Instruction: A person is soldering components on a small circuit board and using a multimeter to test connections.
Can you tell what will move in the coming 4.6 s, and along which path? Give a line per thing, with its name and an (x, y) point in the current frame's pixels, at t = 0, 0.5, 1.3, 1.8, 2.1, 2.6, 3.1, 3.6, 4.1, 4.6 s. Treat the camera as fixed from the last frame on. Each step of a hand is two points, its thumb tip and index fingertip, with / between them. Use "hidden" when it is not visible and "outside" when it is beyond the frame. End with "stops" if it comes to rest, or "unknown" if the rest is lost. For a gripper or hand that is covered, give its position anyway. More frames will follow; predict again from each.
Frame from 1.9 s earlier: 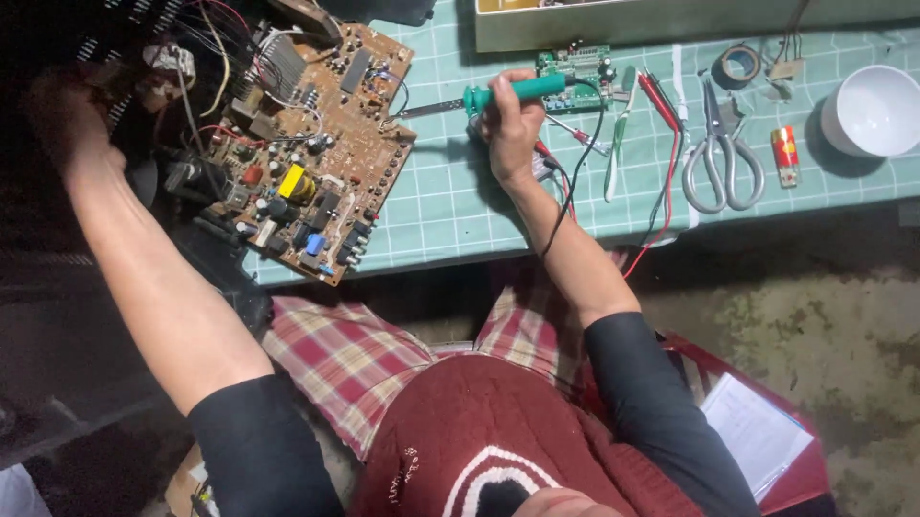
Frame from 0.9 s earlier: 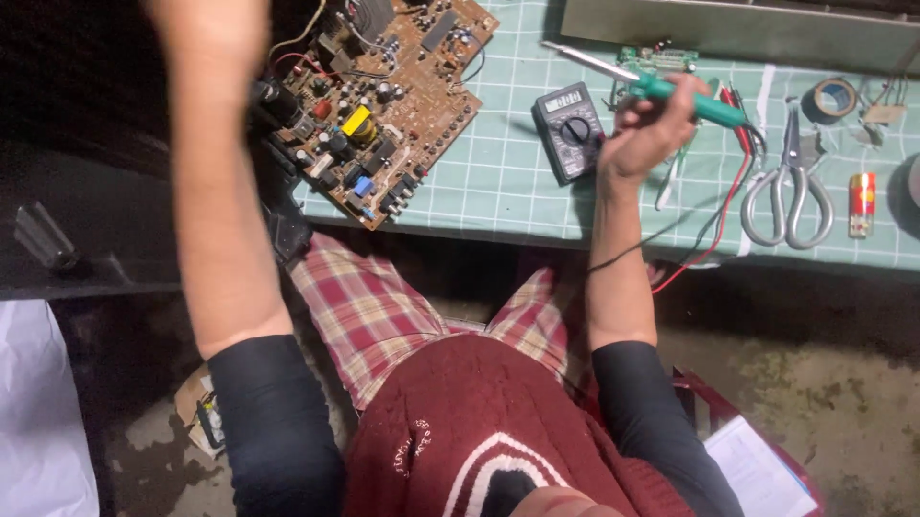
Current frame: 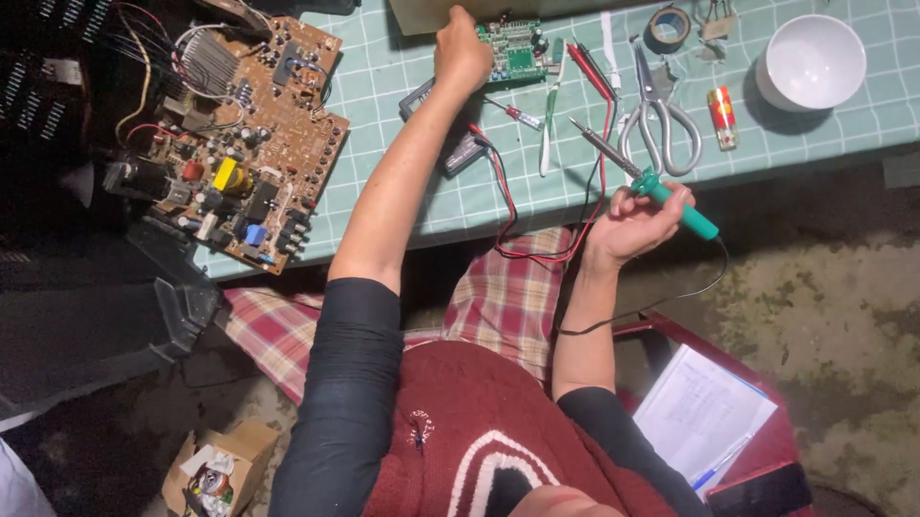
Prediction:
green-handled soldering iron: (648, 184) (635, 190) (519, 187) (507, 203) (494, 215) (487, 232) (464, 244) (459, 235) (473, 236) (451, 226)
small green circuit board: (512, 52) (472, 52) (404, 183) (406, 194) stops
left hand: (471, 49)/(465, 26) (442, 53)/(436, 29) (407, 205)/(379, 183) (439, 237)/(375, 183) (435, 241)/(377, 188) (434, 243)/(382, 199) (434, 242)/(376, 192) (433, 243)/(375, 191) (440, 246)/(388, 201) (438, 243)/(386, 203)
right hand: (686, 198)/(665, 191) (675, 203)/(652, 200) (554, 176)/(544, 180) (536, 188)/(530, 193) (514, 208)/(518, 206) (494, 240)/(511, 233) (466, 259)/(477, 246) (461, 247)/(473, 236) (477, 247)/(487, 236) (450, 243)/(462, 230)

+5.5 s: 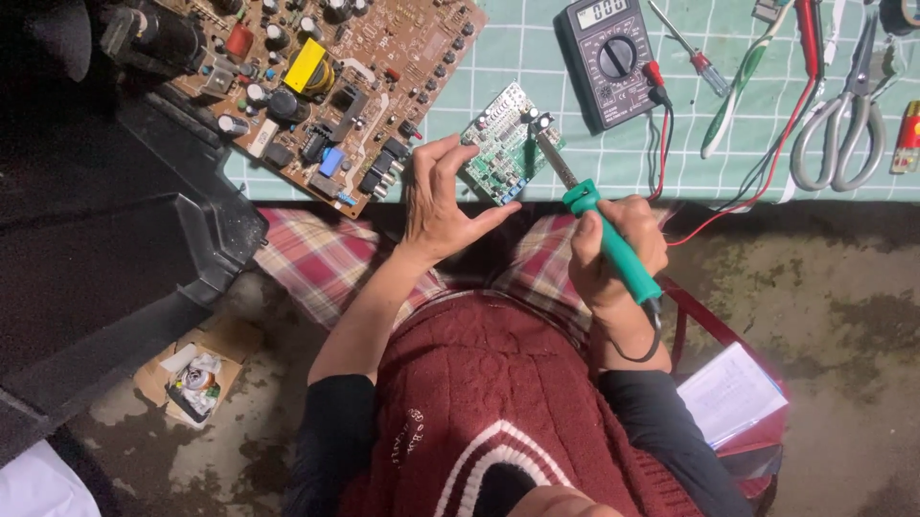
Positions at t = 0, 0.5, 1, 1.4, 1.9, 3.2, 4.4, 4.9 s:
green-handled soldering iron: (584, 200) (582, 198) (615, 225) (612, 214) (584, 219) (572, 177) (590, 116) (562, 110)
left hand: (517, 202)/(477, 147) (515, 197)/(475, 144) (509, 187)/(472, 131) (502, 184)/(472, 122) (500, 185)/(470, 119) (500, 182)/(476, 114) stops
right hand: (588, 211)/(597, 203) (587, 214)/(596, 204) (641, 230)/(633, 219) (644, 218)/(642, 213) (598, 224)/(608, 219) (569, 186)/(592, 167) (610, 116)/(631, 105) (566, 103)/(585, 109)

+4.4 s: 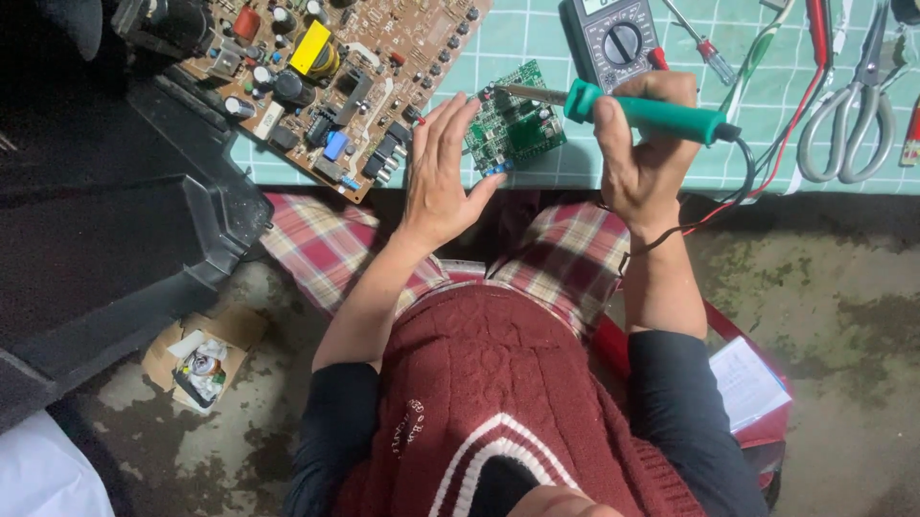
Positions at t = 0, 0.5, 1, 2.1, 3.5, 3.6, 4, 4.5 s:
green-handled soldering iron: (585, 102) (556, 95) (584, 124) (546, 163) (437, 208) (435, 207) (439, 195) (423, 180)
small green circuit board: (515, 118) (513, 119) (511, 121) (499, 127) (499, 127) (499, 127) (499, 127) (496, 115)
left hand: (501, 174)/(473, 103) (500, 173)/(473, 102) (503, 175)/(472, 106) (533, 193)/(524, 149) (425, 240)/(402, 221) (421, 236)/(401, 214) (422, 222)/(404, 202) (390, 197)/(381, 179)
right hand: (605, 101)/(626, 90) (559, 87)/(580, 93) (599, 133)/(613, 122) (525, 191)/(545, 164) (508, 198)/(570, 97) (502, 197)/(559, 94) (502, 187)/(552, 95) (499, 185)/(545, 92)

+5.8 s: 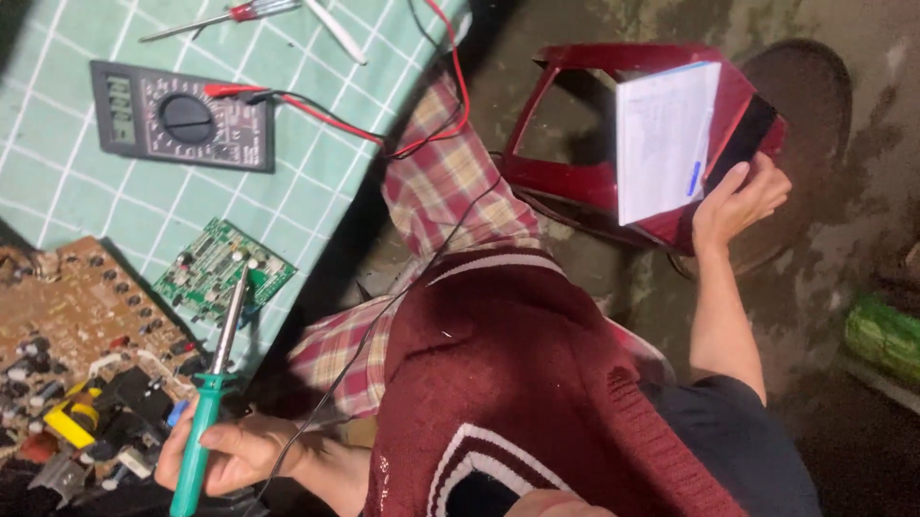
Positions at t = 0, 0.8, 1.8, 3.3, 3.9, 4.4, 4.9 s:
green-handled soldering iron: (213, 385) (209, 397) (306, 334) (343, 239) (351, 205) (352, 199) (363, 205)
small green circuit board: (226, 277) (226, 277) (226, 277) (226, 277) (226, 277) (192, 303) (153, 345)
black smartphone: (742, 145) (734, 243) stops
left hand: (197, 434)/(188, 430) (208, 453)/(178, 456) (354, 371)/(342, 359) outside (306, 315)/(263, 329) (282, 290)/(198, 310) (144, 158)/(139, 146)
right hand: (741, 164)/(753, 155) (604, 169)/(610, 154) (363, 376)/(320, 358) (381, 250)/(367, 215) (373, 192)/(376, 173) (375, 187)/(379, 166) (394, 196)/(391, 177)

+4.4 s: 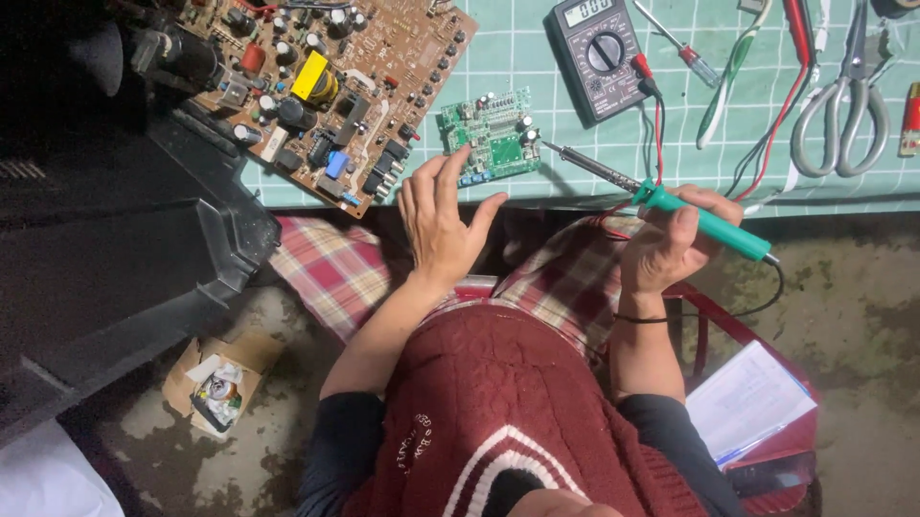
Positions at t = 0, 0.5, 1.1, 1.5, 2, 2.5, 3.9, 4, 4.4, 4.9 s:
green-handled soldering iron: (651, 197) (667, 207) (632, 225) (625, 229) (635, 232) (611, 226) (535, 200) (529, 200) (542, 195) (539, 196)
small green circuit board: (490, 138) (492, 133) (492, 133) (492, 133) (492, 133) (475, 129) (471, 133) stops
black digital multimeter: (602, 55) (602, 55) (586, 39) stops
left hand: (513, 193)/(470, 144) (567, 46)/(582, 40) (580, 30)/(578, 33) (574, 28)/(582, 30) (512, 58)/(519, 22) (500, 174)/(471, 92) (490, 189)/(440, 118) stops
right hand: (693, 207)/(692, 199) (706, 222)/(710, 212) (662, 241)/(671, 229) (654, 246)/(663, 235) (665, 250)/(671, 237) (643, 247)/(650, 229) (545, 217)/(556, 205) (538, 217)/(550, 205) (554, 206)/(572, 197) (557, 217)/(579, 203)

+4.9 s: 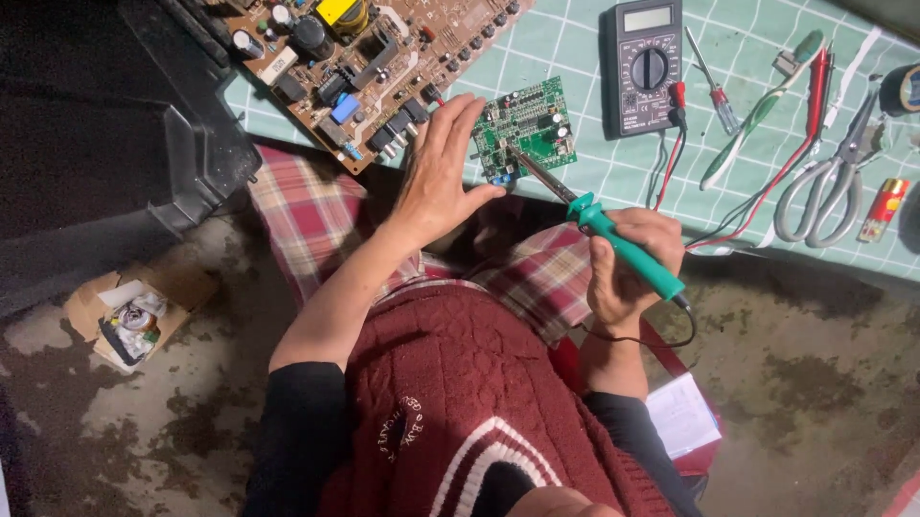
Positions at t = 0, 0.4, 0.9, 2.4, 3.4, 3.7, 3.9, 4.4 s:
green-handled soldering iron: (586, 211) (587, 200) (572, 182) (688, 219) (649, 206) (649, 197) (663, 185) (669, 181)
left hand: (503, 189)/(481, 98) (504, 185)/(482, 96) (504, 182)/(486, 101) (473, 129)/(468, 92) stops
right hand: (600, 236)/(627, 228) (609, 237)/(627, 220) (596, 217)/(609, 202) (739, 254)/(731, 237) (673, 230)/(682, 222) (678, 224)/(682, 209) (723, 204)/(712, 195) (726, 196)/(713, 186)

